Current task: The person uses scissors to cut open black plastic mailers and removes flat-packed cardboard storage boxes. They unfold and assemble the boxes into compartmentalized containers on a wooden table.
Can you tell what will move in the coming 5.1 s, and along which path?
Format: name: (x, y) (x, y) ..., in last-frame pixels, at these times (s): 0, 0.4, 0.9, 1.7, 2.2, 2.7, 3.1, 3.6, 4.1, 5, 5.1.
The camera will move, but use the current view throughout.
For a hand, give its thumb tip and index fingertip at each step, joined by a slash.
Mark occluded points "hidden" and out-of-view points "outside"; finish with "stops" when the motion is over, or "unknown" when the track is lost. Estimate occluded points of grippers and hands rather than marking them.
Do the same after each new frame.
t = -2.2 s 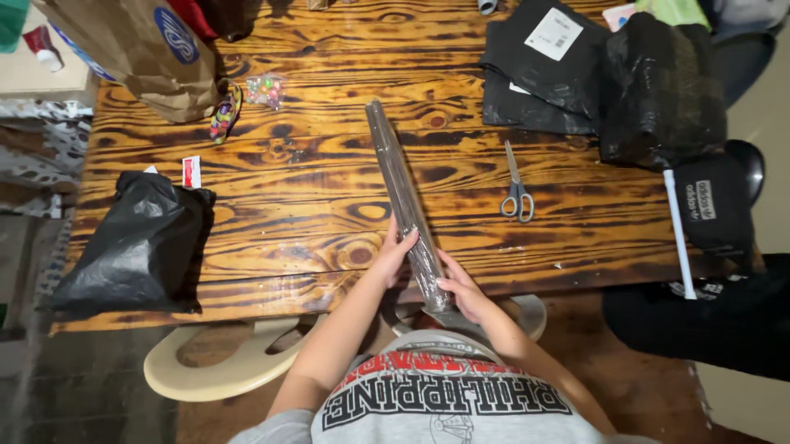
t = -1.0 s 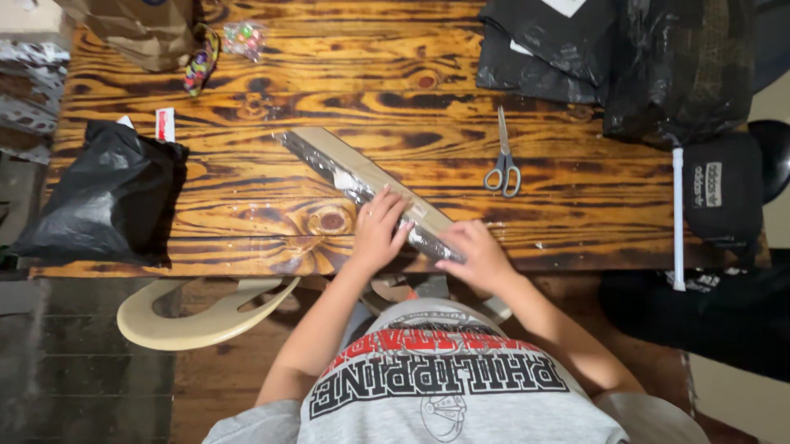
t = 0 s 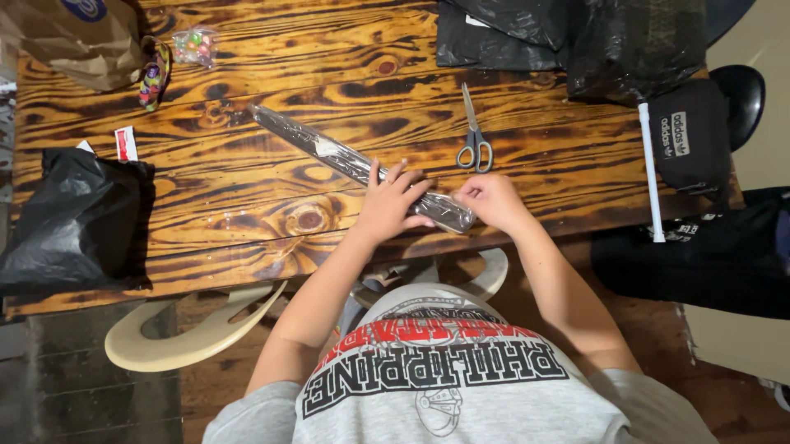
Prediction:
stack of flat folded beige boxes: (360, 168) (328, 180) (329, 182) (331, 180) (329, 184) (337, 191) (341, 203) (368, 199) (479, 171) (383, 172) (383, 172)
clear plastic wrapper: (360, 168) (330, 183) (329, 185) (331, 183) (333, 187) (339, 195) (338, 207) (314, 199) (156, 153) (312, 153) (307, 200)
left hand: (431, 223)/(429, 182) (375, 219)/(379, 198) (408, 208)/(394, 167) (406, 212)/(394, 171) (399, 207)/(385, 172) (347, 181)/(326, 153) (235, 175)/(236, 185) (172, 176)/(177, 178) outside (192, 235)/(197, 233) (209, 229)/(216, 228)
right hand: (459, 198)/(460, 194) (439, 205)/(440, 202) (412, 202)/(416, 197) (452, 182)/(458, 154) (465, 201)/(459, 195) (430, 198)/(429, 199) (421, 203)/(419, 198) (463, 192)/(456, 181) (599, 201)/(580, 185) (362, 185)/(427, 74) (311, 171)/(327, 61)

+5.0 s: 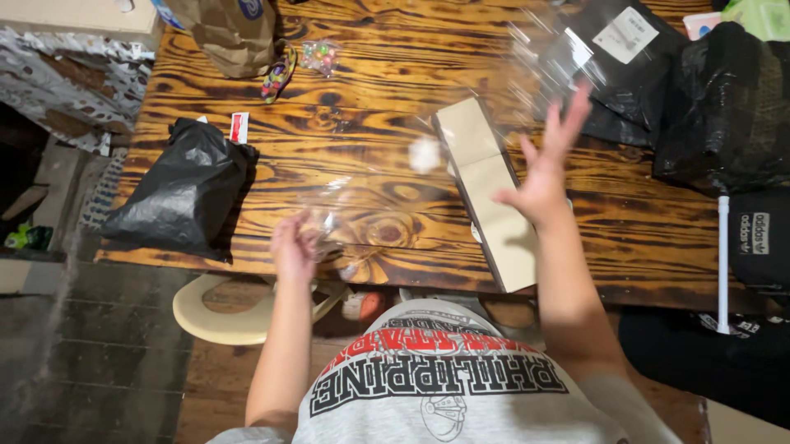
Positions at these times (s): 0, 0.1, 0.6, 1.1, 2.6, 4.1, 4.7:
clear plastic wrapper: (413, 166) (419, 207) (387, 227) (360, 215) (422, 222) (357, 190) hidden
black plastic bag: (183, 191) (183, 191) (183, 191) (183, 191) (218, 193) (339, 200) (332, 209)
left hand: (291, 219)/(295, 218) (310, 217)/(316, 216) (337, 215)/(340, 205) (344, 197)/(362, 192) (205, 157)/(190, 176) (320, 224)/(315, 174) (319, 217)/(306, 169)
right hand: (502, 202)/(580, 117) (447, 181)/(488, 90) (407, 206)/(396, 204) (353, 221)/(355, 204) (430, 200)/(422, 202) (352, 217)/(351, 214) (343, 218)/(343, 215)

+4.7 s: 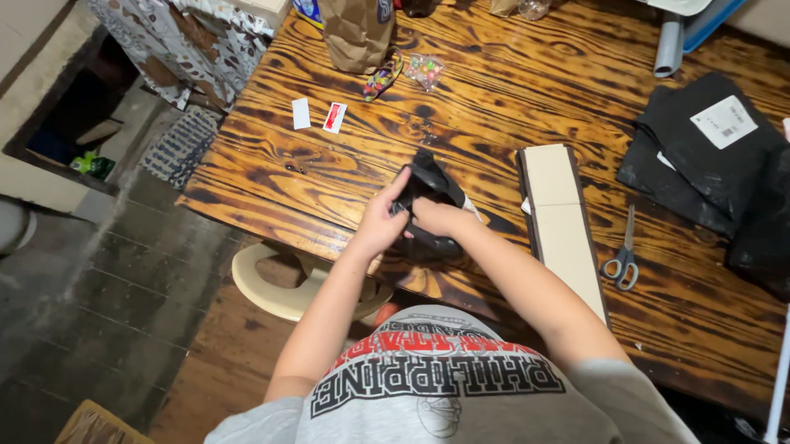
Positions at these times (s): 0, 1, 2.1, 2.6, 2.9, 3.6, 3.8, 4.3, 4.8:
stack of flat folded beige boxes: (562, 232) (553, 244) (580, 244) stops
black plastic bag: (430, 210) (230, 159) (209, 152) stops
narrow beige storage box: hidden hidden (483, 207) (515, 197) (536, 204) (479, 238) stops
left hand: (408, 213)/(409, 165) (228, 109)/(234, 98) (501, 219)/(487, 188) (491, 223)/(469, 178) (473, 224)/(467, 185) (439, 263)/(433, 244) (452, 262)/(444, 227) (508, 196)/(501, 202) (513, 190)/(513, 196)
right hand: (414, 220)/(413, 217) (537, 295)/(587, 263) (500, 277)/(511, 236) (552, 240)/(565, 225) (593, 237)/(598, 215) (515, 245)/(511, 240) (512, 244)/(532, 229) (537, 194)/(533, 182) (527, 186)/(531, 188)

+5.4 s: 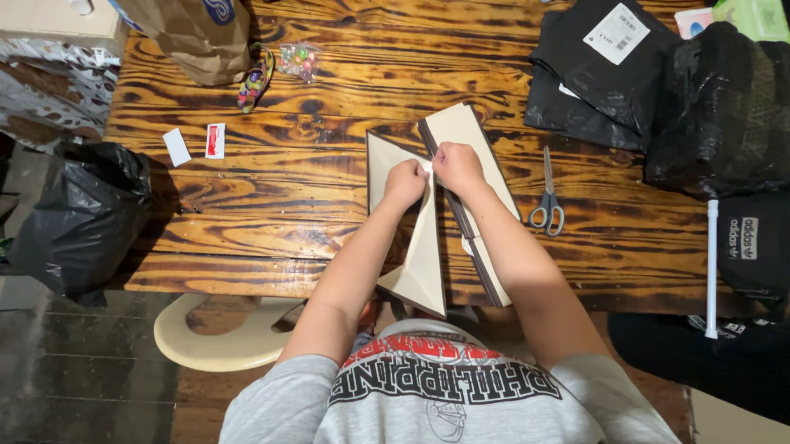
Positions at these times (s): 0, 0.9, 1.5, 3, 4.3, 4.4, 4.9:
narrow beige storage box: (407, 222) (384, 205) (357, 172) (349, 69) stops
square beige storage box: hidden hidden hidden hidden (420, 205) (411, 205) (394, 236)
left hand: (424, 172)/(420, 176) (312, 261)/(310, 258) (300, 199)/(304, 194) (346, 258)/(339, 242) (414, 226)/(396, 210) (409, 222)/(393, 207) (363, 231)/(365, 238)
right hand: (436, 160)/(438, 159) (452, 146)/(457, 147) (425, 275)/(425, 271) (431, 166)/(462, 119) (426, 236)/(423, 223) (419, 241)/(411, 225) (418, 245)/(419, 228)

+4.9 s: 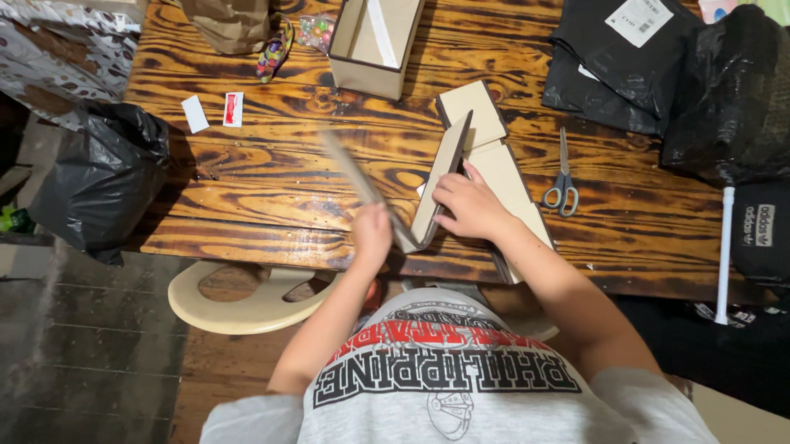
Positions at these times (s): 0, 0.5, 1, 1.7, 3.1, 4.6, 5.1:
narrow beige storage box: (375, 37) (375, 37) (375, 37) (375, 37) (375, 37) (375, 6) (357, 94)
square beige storage box: (413, 210) (326, 218) (384, 182) (394, 178) (385, 202) (331, 185) (407, 151)
left hand: (382, 204)/(383, 212) (284, 226)/(296, 236) (316, 241)/(320, 250) (341, 232)/(327, 249) (318, 293)/(313, 303) (269, 268)/(254, 239) (328, 206)/(321, 175)
right hand: (438, 217)/(440, 201) (383, 214)/(385, 203) (433, 115)/(438, 118) (435, 144)/(429, 133) (439, 101)/(443, 103) (416, 62)/(420, 53) (407, 180)/(399, 169)

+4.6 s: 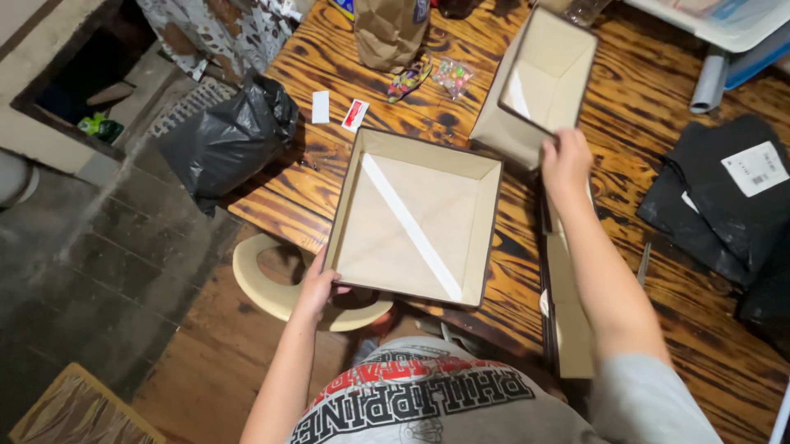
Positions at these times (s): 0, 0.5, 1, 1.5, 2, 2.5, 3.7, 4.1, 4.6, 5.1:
narrow beige storage box: (537, 89) (495, 159) (474, 160) (491, 184) (516, 198) (475, 196) (405, 177) stops
square beige storage box: (416, 220) (502, 216) (511, 202) (524, 222) (508, 222) (514, 212) (435, 190) stops
large beige storage box: hidden hidden hidden hidden hidden hidden (649, 303) (781, 291) (682, 269) (665, 231)
small folded beige box: hidden hidden hidden hidden hidden hidden (586, 309) (611, 311) (657, 373) (657, 373)
left hand: (335, 275)/(330, 242) (411, 239)/(412, 208) (399, 239)/(406, 211) (412, 258)/(408, 226) (418, 240)/(414, 220) (414, 245)/(417, 218) (538, 308)/(544, 287) (623, 362)/(689, 287) (635, 252)/(652, 193) (535, 175)/(546, 119)
right hand: (547, 145)/(555, 140) (502, 248)/(498, 235) (610, 303)/(612, 298) (509, 237)/(529, 211) (537, 257)/(542, 236) (492, 234)/(500, 224) (660, 294)/(695, 260) outside (729, 263)/outside outside

